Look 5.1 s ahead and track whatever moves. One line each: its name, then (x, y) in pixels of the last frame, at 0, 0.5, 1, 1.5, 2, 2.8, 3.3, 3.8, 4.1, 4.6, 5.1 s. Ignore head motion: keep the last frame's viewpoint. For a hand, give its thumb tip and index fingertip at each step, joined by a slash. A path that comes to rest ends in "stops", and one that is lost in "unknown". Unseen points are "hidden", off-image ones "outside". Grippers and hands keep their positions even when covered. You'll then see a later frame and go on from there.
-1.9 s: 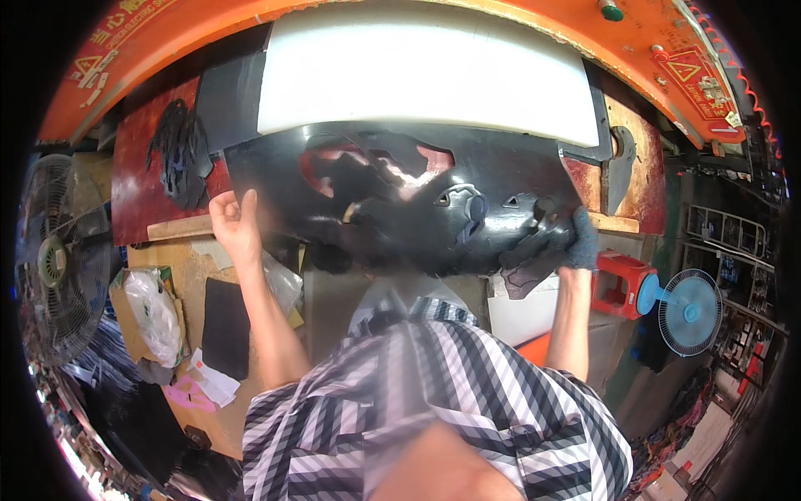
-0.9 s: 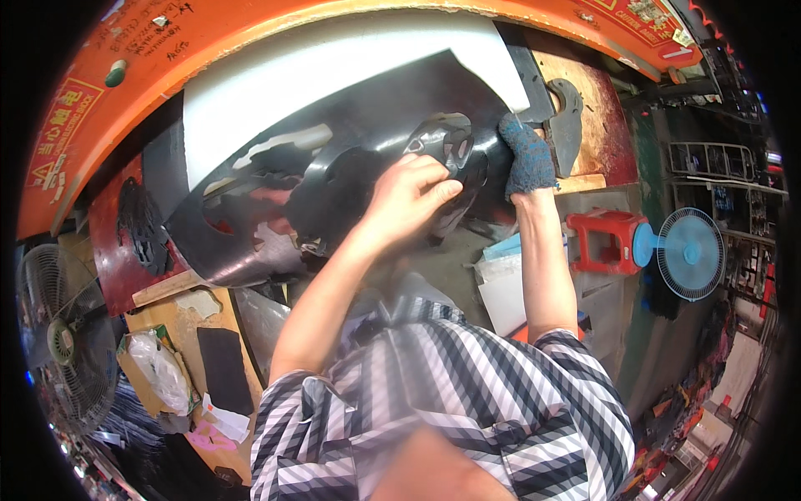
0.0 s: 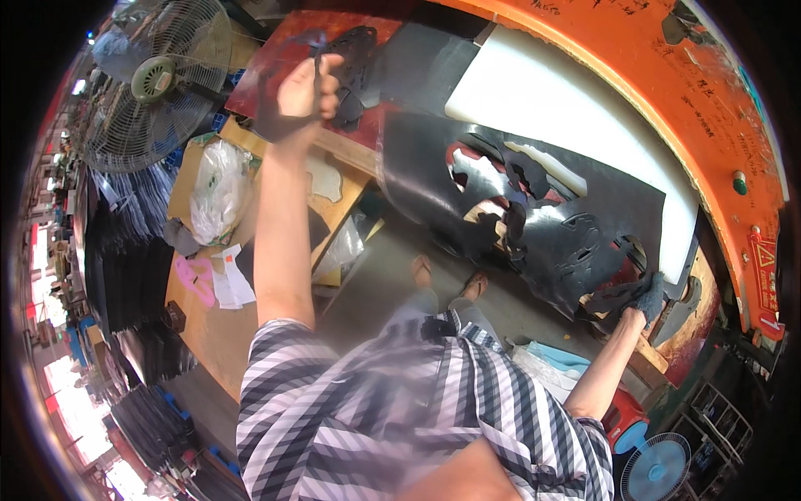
large black sheet with cut-out holes: (526, 213) (529, 221) (520, 213) (533, 212) (557, 224) (557, 227) (553, 224) (552, 219) (551, 223) (573, 234) (560, 230)
black die-cut piece: (285, 85) (350, 65) hidden hidden hidden hidden hidden hidden hidden hidden hidden
left hand: (326, 56)/(340, 60) (340, 54)/(343, 55) (397, 124)/(397, 119) (552, 281)/(544, 274) (544, 279)/(513, 275) (574, 279)/(574, 267) (521, 269)/(520, 249) (583, 270)/(590, 244) (585, 265)/(596, 248) (596, 279)/(589, 268) (579, 272)/(599, 250)
right hand: (659, 274)/(657, 270) (661, 277)/(655, 275) (658, 265)/(648, 265) (651, 252)/(644, 255) (664, 249)/(657, 244) (577, 255)/(590, 259) (592, 237)/(589, 222) (610, 255)/(610, 243) (611, 251)/(612, 244) (624, 265)/(631, 266) (625, 261)/(630, 246)

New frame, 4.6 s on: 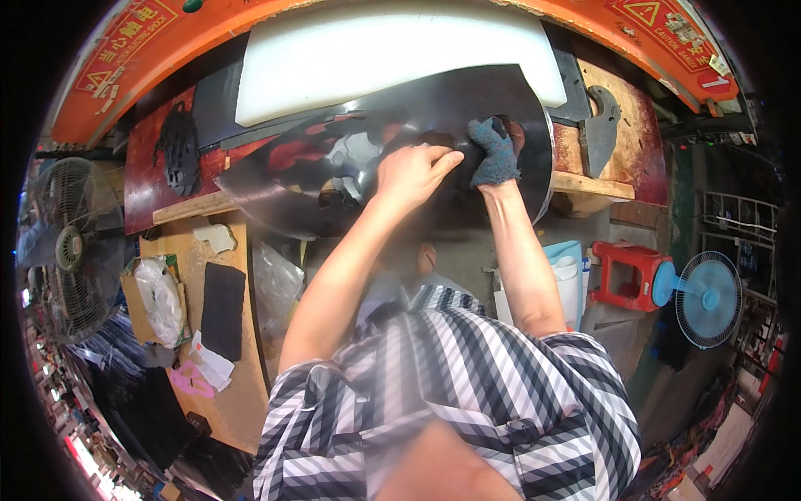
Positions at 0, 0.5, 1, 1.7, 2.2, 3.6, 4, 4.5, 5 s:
large black sheet with cut-out holes: (394, 140) (391, 146) (393, 150) (387, 146) (382, 154) (389, 163) (392, 160) (385, 160) (376, 146)
black die-cut piece: hidden hidden (389, 182) (410, 189) (411, 194) (131, 172) hidden hidden hidden
left hand: (453, 161)/(445, 157) (444, 168)/(446, 134) (340, 115)/(320, 88) (269, 205)/(252, 174) (424, 230)/(418, 210) (120, 174)/(128, 167) (171, 156)/(189, 162) (310, 239)/(301, 230) (251, 173)/(250, 167)
right hand: (472, 128)/(481, 123) (480, 124)/(478, 108) (476, 115)/(476, 102) (469, 106)/(466, 102) (467, 103)/(465, 98) (489, 113)/(492, 106) (489, 111)/(493, 104) (482, 103)/(484, 101) (558, 60)/(555, 58)

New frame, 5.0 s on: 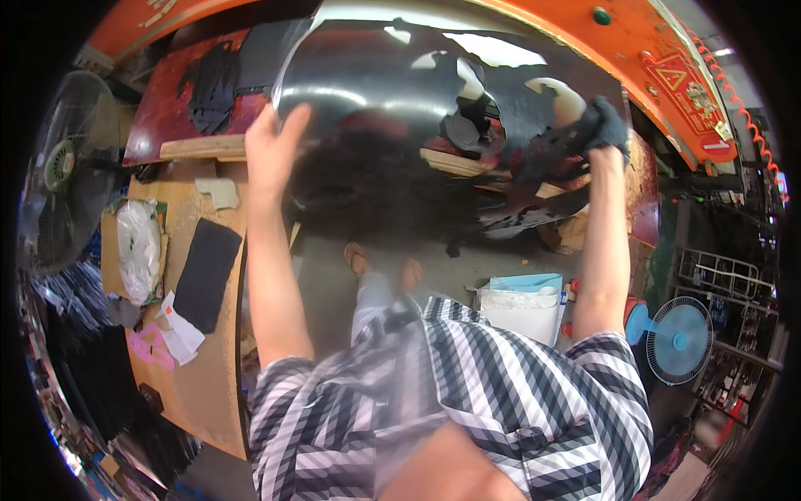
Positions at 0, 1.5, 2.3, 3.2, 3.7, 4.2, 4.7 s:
large black sheet with cut-out holes: (432, 132) (474, 122) (458, 115) (472, 110) (457, 116) (452, 127) (444, 132)
left hand: (310, 118)/(306, 113) (469, 116)/(469, 114) (358, 107)/(359, 89) (442, 103)/(434, 101) (418, 141)/(407, 122) (357, 204)/(369, 213) (328, 151)/(343, 128)
right hand: (591, 101)/(589, 100) (490, 154)/(493, 162) (490, 136)/(494, 142) (488, 131)/(484, 134) (480, 136)/(478, 142) (491, 129)/(496, 136) (485, 130)/(482, 136)

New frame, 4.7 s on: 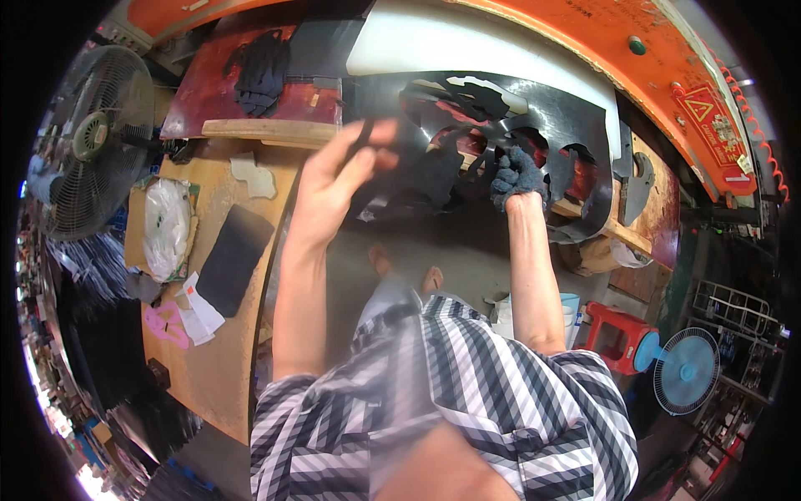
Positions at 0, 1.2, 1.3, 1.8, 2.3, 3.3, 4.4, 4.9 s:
large black sheet with cut-out holes: (476, 144) (497, 129) (496, 128) (502, 125) (488, 128) (478, 130) (487, 157) (489, 156)
black die-cut piece: hidden hidden hidden hidden hidden (468, 113) (240, 45) (263, 57)
left hand: (369, 154)/(383, 134) (491, 135)/(477, 112) (487, 135)/(477, 111) (502, 147)/(505, 128) (487, 157)/(489, 144) (478, 134)/(474, 138) (238, 32)/(245, 33) (254, 45)/(249, 40)
right hand: (514, 146)/(511, 151) (504, 147)/(500, 155) (511, 144)/(505, 153) (516, 144)/(504, 155) (490, 145)/(489, 151) (483, 149)/(483, 153) (544, 168)/(530, 173) (548, 165)/(533, 167)

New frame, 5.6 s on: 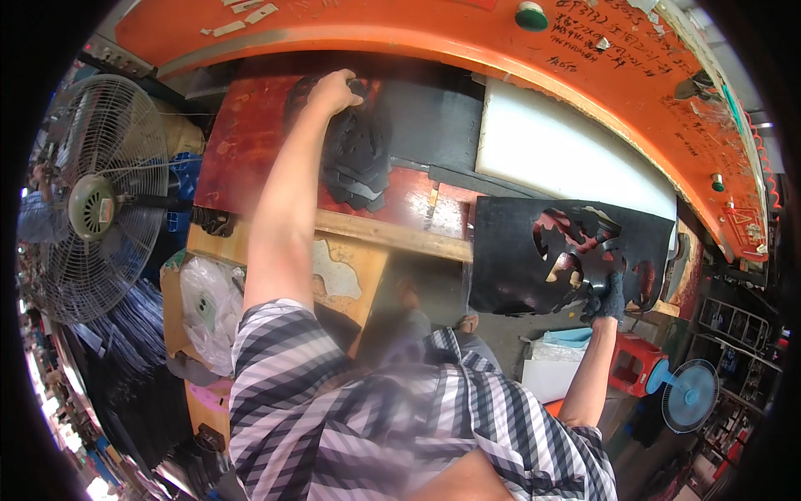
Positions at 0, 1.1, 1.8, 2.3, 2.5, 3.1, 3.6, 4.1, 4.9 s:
large black sheet with cut-out holes: (569, 257) (566, 254) (562, 254) (555, 246) (559, 251) (485, 263) (483, 298) (504, 303) (531, 283)
left hand: (362, 103)/(354, 76) (356, 99)/(343, 105) (322, 80)/(337, 56) (445, 243)/(456, 233) (626, 299)/(641, 262) (430, 312)/(425, 295) (413, 324)/(416, 300) (424, 310)/(432, 295) (430, 285)/(431, 264)
right hand: (616, 272)/(604, 270) (612, 271)/(603, 268) (614, 266)/(607, 257) (610, 258)/(597, 261) (596, 260)/(582, 266) (575, 263)/(542, 267) (571, 261)/(559, 262) (493, 326)/(492, 313) (500, 283)/(503, 288)

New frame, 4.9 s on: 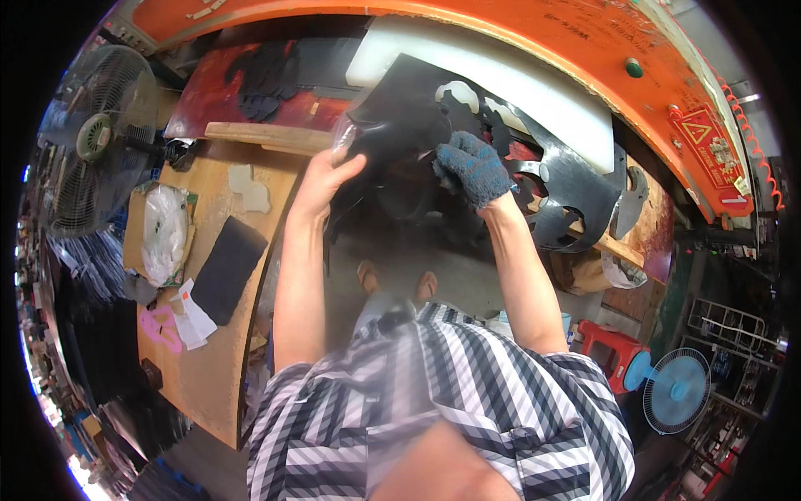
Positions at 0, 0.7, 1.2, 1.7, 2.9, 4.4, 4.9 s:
large black sheet with cut-out holes: (476, 157) (481, 165) (482, 160) (509, 182) (460, 182) (516, 213) (515, 214)
left hand: (364, 160)/(370, 148) (390, 160)/(374, 153) (402, 149)/(378, 117) (457, 147)/(454, 129) (394, 189)/(385, 168) (440, 151)/(442, 192) (432, 116)/(490, 161)
right hand: (437, 149)/(443, 159) (462, 132)/(461, 126) (459, 113)/(455, 121) (451, 138)/(444, 128) (489, 123)/(479, 131) (602, 119)/(592, 114) (567, 224)/(563, 214)

